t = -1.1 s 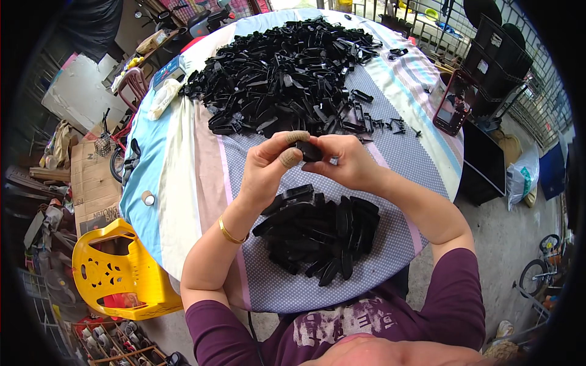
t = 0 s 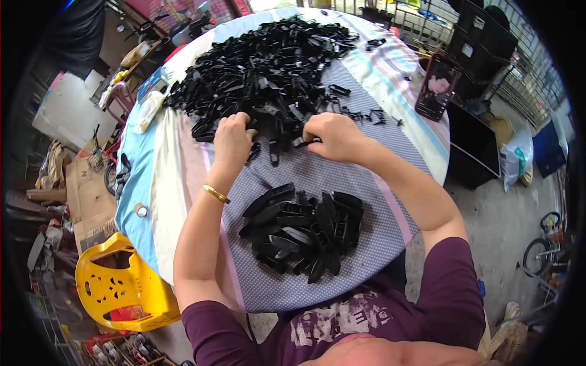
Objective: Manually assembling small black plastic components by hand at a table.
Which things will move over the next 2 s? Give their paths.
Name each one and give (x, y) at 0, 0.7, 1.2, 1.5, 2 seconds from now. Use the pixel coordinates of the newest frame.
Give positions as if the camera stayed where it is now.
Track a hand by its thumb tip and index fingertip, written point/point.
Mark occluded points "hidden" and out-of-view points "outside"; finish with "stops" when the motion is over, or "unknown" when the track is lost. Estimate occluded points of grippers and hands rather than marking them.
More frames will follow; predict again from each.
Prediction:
black plastic clip half: (250, 126) (291, 148) (279, 141) (280, 141) (282, 153)
black plastic clip half: (306, 142) (298, 118) (288, 142) (296, 143) (289, 158)
left hand: (251, 132)/(245, 120) (282, 149)/(285, 131) (275, 148)/(272, 128) (271, 144)/(273, 130) (271, 153)/(274, 137)
right hand: (308, 149)/(311, 140) (305, 113)/(300, 106) (289, 134)/(288, 139) (281, 147)/(284, 137) (277, 172)/(279, 152)

